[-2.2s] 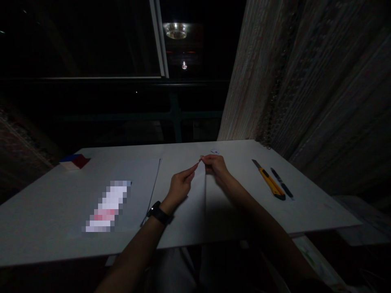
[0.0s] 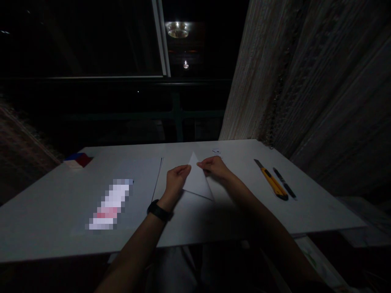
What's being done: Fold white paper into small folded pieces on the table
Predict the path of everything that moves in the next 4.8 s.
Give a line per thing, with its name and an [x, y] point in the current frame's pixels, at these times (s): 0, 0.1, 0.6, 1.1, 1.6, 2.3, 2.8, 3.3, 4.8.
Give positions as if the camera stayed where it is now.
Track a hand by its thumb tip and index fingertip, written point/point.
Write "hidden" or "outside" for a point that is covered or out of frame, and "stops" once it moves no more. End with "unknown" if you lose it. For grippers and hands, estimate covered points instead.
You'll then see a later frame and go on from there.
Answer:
folded white paper sheet: [196, 183] [197, 183] [200, 183] [200, 181] [197, 194] [198, 194] [195, 184] [195, 184] [194, 180]
left hand: [192, 167]/[192, 167] [193, 168]/[192, 171] [194, 170]/[193, 175] [192, 169]/[191, 172] [188, 167]/[189, 169] [193, 172]/[190, 165] [187, 165]/[188, 172] stops
right hand: [196, 164]/[200, 169] [197, 164]/[201, 169] [198, 166]/[203, 172] [196, 166]/[202, 173] [191, 179]/[196, 183] [192, 180]/[197, 184] [193, 174]/[198, 178] [193, 174]/[198, 179] [195, 170]/[199, 176]

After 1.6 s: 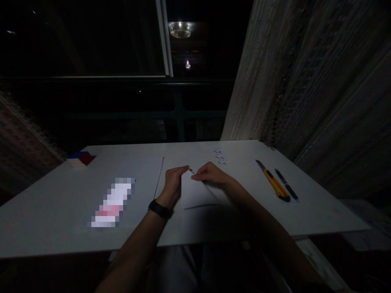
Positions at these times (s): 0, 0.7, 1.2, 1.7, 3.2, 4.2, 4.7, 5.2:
folded white paper sheet: [199, 194] [200, 193] [197, 184] [196, 184] [195, 179] [188, 183] [186, 181] [187, 178]
left hand: [190, 167]/[190, 169] [195, 172]/[192, 165] [189, 165]/[189, 171] [188, 164]/[188, 172] [189, 165]/[189, 171] [183, 161]/[186, 164] stops
right hand: [193, 179]/[198, 183] [194, 180]/[199, 184] [194, 173]/[200, 178] [195, 174]/[200, 179] [197, 170]/[201, 176] [193, 178]/[199, 182] [196, 180]/[202, 183] [196, 178]/[203, 181]

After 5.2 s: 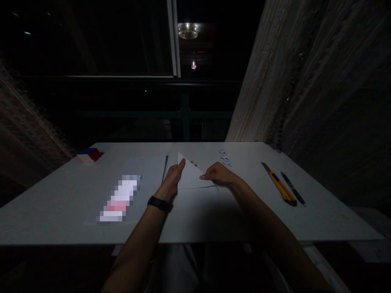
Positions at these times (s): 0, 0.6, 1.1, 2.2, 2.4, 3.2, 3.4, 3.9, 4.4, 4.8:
folded white paper sheet: [191, 177] [196, 168] [194, 169] [193, 172] [193, 176] [190, 180] stops
left hand: [186, 160]/[192, 164] [187, 162]/[184, 157] [183, 160]/[182, 156] [183, 162]/[181, 159] [186, 162]/[183, 162] [185, 162]/[185, 168] [183, 161]/[183, 167] stops
right hand: [201, 178]/[207, 181] [202, 166]/[208, 173] [201, 168]/[204, 174] [200, 169]/[206, 177] [201, 172]/[207, 178] [200, 174]/[207, 180] [200, 172]/[208, 179] [201, 174]/[208, 178] [203, 170]/[211, 177] [205, 174]/[212, 177]

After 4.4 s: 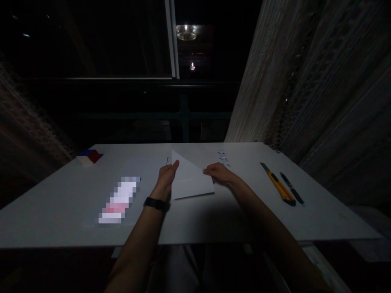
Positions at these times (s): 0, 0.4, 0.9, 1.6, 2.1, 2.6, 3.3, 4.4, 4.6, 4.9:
folded white paper sheet: [189, 178] [189, 179] [194, 178] [191, 186] [191, 183] [192, 193] [208, 210] [227, 198] [223, 202] [215, 204]
left hand: [181, 162]/[180, 167] [180, 161]/[180, 166] [191, 165]/[192, 172] [189, 166]/[185, 170] [181, 163]/[178, 166] [195, 170]/[194, 173] [202, 190]/[201, 194] [195, 178]/[196, 181] [200, 175]/[199, 178] [205, 189]/[202, 190]
right hand: [202, 171]/[210, 178] [204, 175]/[211, 178] [203, 165]/[204, 171] [200, 178]/[199, 178] [218, 180]/[216, 181] [201, 185]/[206, 186] [214, 196]/[211, 197] [226, 184]/[225, 183] [221, 185]/[220, 185] [214, 188]/[213, 187]

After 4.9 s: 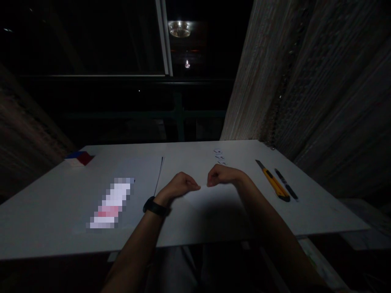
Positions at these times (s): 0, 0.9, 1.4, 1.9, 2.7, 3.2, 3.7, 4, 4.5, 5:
folded white paper sheet: [211, 203] [196, 155] [193, 166] [191, 163] [200, 169] [206, 175] [205, 178] [205, 180] [199, 167] [191, 161]
left hand: [200, 188]/[198, 190] [183, 162]/[181, 165] [186, 164]/[186, 166] [179, 160]/[178, 168] [194, 175]/[193, 175] [195, 178]/[196, 181] [195, 180]/[196, 182] [194, 180]/[195, 182] [188, 169]/[187, 171] [199, 177]/[198, 178]
right hand: [210, 187]/[209, 186] [200, 163]/[201, 157] [200, 169]/[199, 163] [197, 168]/[197, 170] [208, 173]/[203, 167] [213, 177]/[207, 172] [211, 178]/[207, 174] [213, 176]/[212, 177] [211, 180]/[204, 169] [201, 183]/[199, 170]

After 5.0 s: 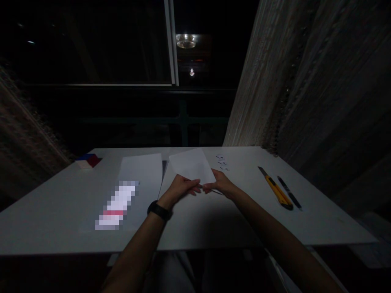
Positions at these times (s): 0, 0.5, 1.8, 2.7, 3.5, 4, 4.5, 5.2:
folded white paper sheet: [194, 166] [196, 166] [206, 161] [181, 158] [187, 162] [183, 161] [202, 175] [198, 182]
left hand: [202, 182]/[201, 182] [196, 182]/[194, 177] [190, 175]/[191, 173] [182, 167]/[183, 172] [180, 164]/[180, 171] [171, 161]/[173, 169] [193, 173]/[191, 181] [190, 172]/[188, 170]
right hand: [204, 187]/[202, 175] [207, 188]/[204, 175] [217, 182]/[213, 168] [216, 179]/[212, 163] [211, 181]/[209, 170] [216, 178]/[212, 166] [209, 178]/[209, 169] [209, 187]/[204, 181]

